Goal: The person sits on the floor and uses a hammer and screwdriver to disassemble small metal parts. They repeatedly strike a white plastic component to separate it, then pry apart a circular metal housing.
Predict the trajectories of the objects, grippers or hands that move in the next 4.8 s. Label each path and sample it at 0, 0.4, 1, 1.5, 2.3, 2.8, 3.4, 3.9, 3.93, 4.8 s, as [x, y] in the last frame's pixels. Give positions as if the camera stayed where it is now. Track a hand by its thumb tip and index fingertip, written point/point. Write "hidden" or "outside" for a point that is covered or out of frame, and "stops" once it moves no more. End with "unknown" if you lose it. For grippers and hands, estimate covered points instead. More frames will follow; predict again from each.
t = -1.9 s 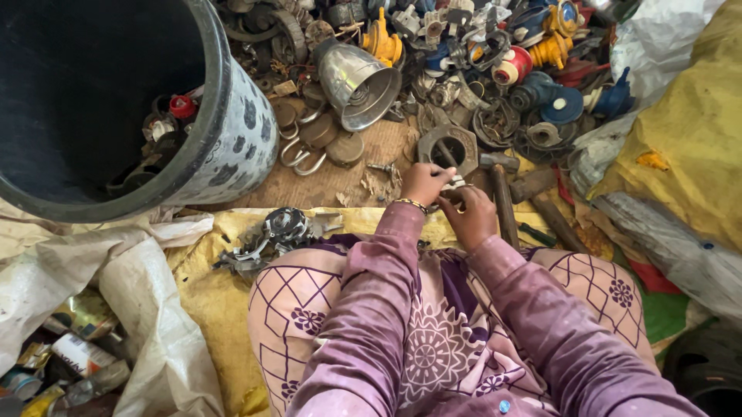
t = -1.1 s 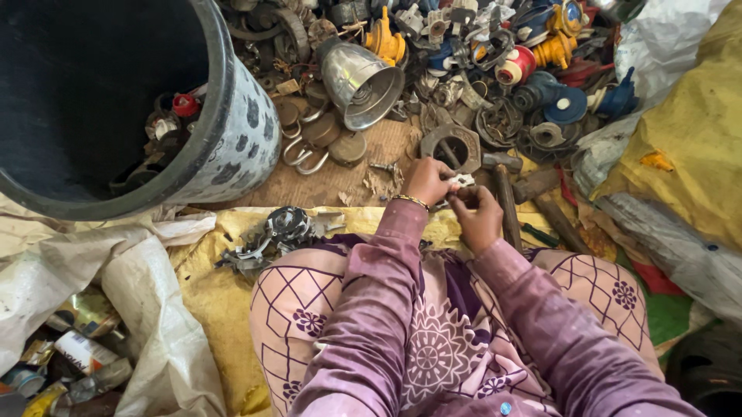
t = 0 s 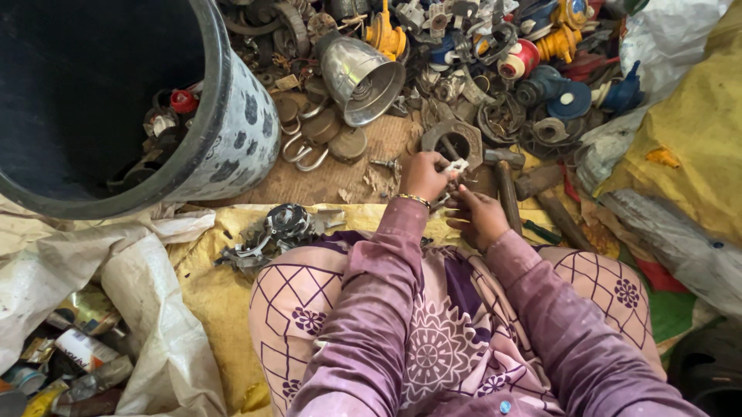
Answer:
right hand: [462, 188]/[454, 194] [459, 189]/[458, 193] [463, 185]/[454, 191] [466, 182]/[454, 191] [462, 188]/[463, 186] [463, 189]/[463, 188] [461, 193]/[466, 184] [468, 187]/[470, 183] [469, 185]/[467, 185] [463, 182]/[454, 192]

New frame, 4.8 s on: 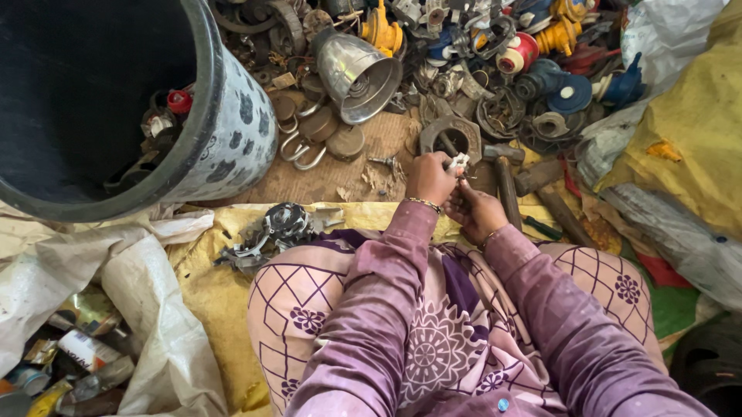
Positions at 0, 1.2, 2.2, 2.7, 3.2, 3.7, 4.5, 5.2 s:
right hand: [463, 178]/[454, 188] [456, 183]/[463, 177] [464, 187]/[462, 182] [455, 193]/[458, 186] [457, 188]/[459, 186] [457, 183]/[455, 184] [462, 178]/[456, 185] [455, 175]/[448, 186]

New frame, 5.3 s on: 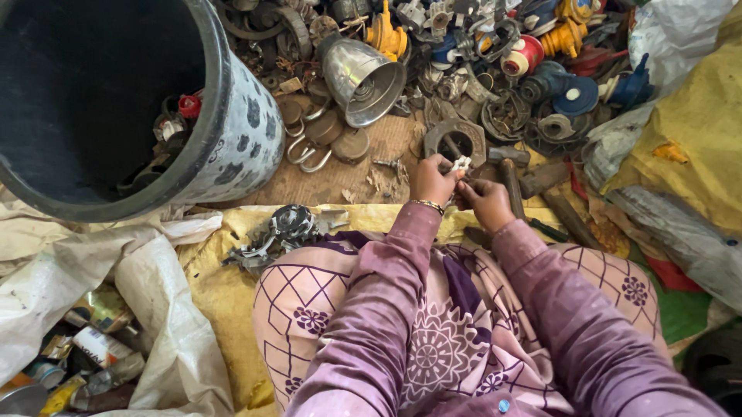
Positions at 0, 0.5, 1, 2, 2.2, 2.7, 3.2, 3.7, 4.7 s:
right hand: [456, 180]/[455, 189] [461, 192]/[451, 199] [455, 195]/[468, 191] [463, 176]/[462, 176] [466, 179]/[466, 180] [470, 177]/[465, 177] [470, 177]/[464, 179] [475, 177]/[469, 180] [477, 177]/[469, 180]

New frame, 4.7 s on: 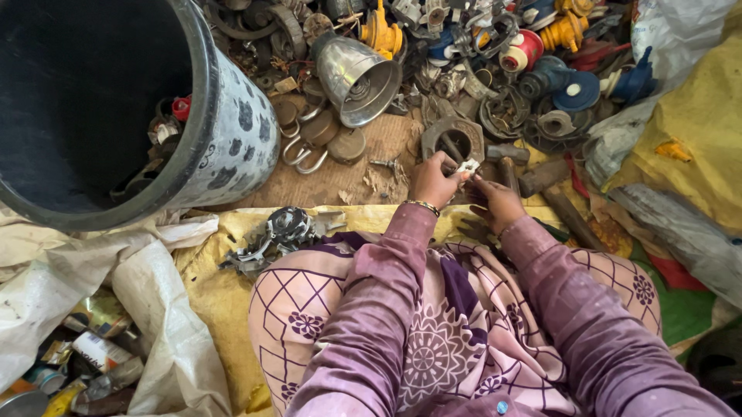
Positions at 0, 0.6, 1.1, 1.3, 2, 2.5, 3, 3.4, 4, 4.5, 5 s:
white bar-shaped component with bolts: [465, 173] [463, 172] [464, 172] [464, 172] [464, 173] [445, 182] [423, 185] [432, 181] [438, 181] [436, 180] [442, 180]
left hand: [467, 173]/[453, 166] [466, 173]/[451, 166] [467, 173]/[452, 167] [467, 172]/[453, 167] [466, 175]/[450, 163] [459, 187]/[443, 176] [432, 173]/[425, 162] [445, 178]/[434, 164] [446, 181]/[435, 167] [443, 178]/[434, 165] [449, 179]/[439, 167]
right hand: [477, 174]/[468, 178] [474, 175]/[466, 174] [480, 179]/[480, 170] [475, 172]/[469, 175] [472, 176]/[469, 173] [452, 180]/[454, 170] [451, 179]/[451, 175] [446, 180]/[444, 178] [445, 183]/[451, 179] [460, 179]/[451, 184] [455, 175]/[448, 180]

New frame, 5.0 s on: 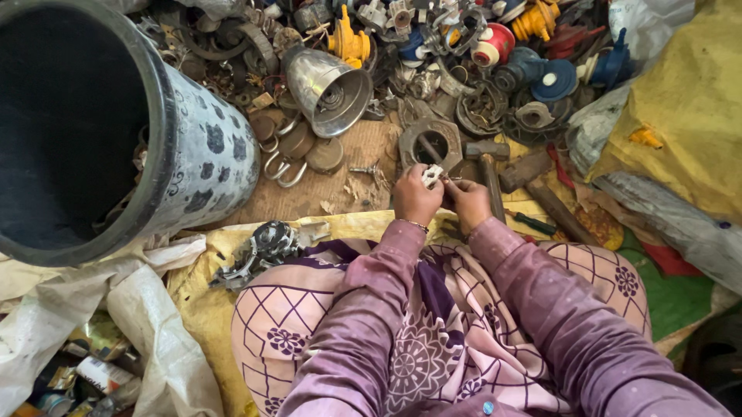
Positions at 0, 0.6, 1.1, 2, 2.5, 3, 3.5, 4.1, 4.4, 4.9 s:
white bar-shaped component with bolts: [431, 180] [426, 177] [407, 180] [412, 210] [408, 213] [409, 210] [415, 207] [453, 173] [443, 173] [437, 195]
left hand: [437, 178]/[427, 167] [431, 175]/[422, 165] [373, 151]/[377, 143] [353, 153]/[385, 159] [354, 156]/[376, 163] [356, 166]/[388, 127] [375, 158]/[402, 137] [386, 144]/[401, 146] [410, 160]/[396, 148] [410, 166]/[411, 159]
right hand: [444, 174]/[438, 179] [454, 174]/[453, 171] [464, 178]/[432, 188] [439, 260]/[493, 196] [433, 269]/[488, 206] [444, 261]/[495, 196] [428, 258]/[449, 201] [427, 187]/[428, 186] [431, 198]/[429, 198] [455, 236]/[450, 207]

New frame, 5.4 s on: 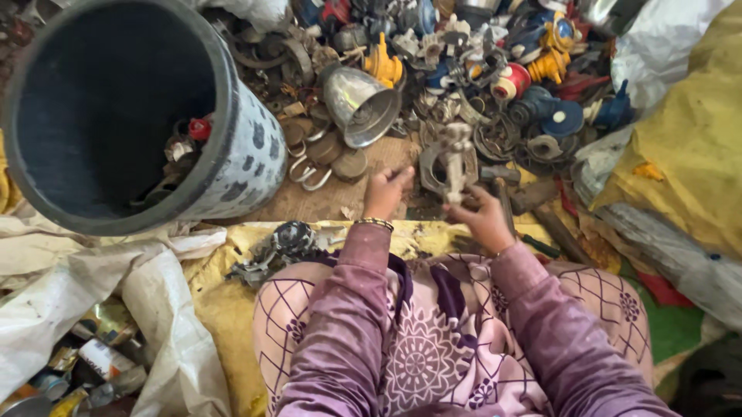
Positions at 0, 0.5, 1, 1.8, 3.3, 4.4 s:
white bar-shaped component with bolts: [454, 166] [463, 163] [451, 165] [428, 179] stops
hammer with dark handle: [503, 198] [503, 198] [503, 198] [503, 198] [513, 201] [555, 161]
red-handled pliers: [468, 246] [468, 246] [468, 246] [468, 246] [434, 221] [436, 222]
left hand: [413, 166]/[415, 169] [428, 173]/[430, 177] [428, 180]/[426, 184] [411, 194]/[400, 181] [404, 196]/[400, 193] [406, 207]/[398, 196]
right hand: [447, 206]/[451, 191] [450, 182]/[464, 175] [458, 189]/[467, 176] [498, 224]/[521, 221] [497, 189]/[485, 191] [494, 210]/[493, 209]

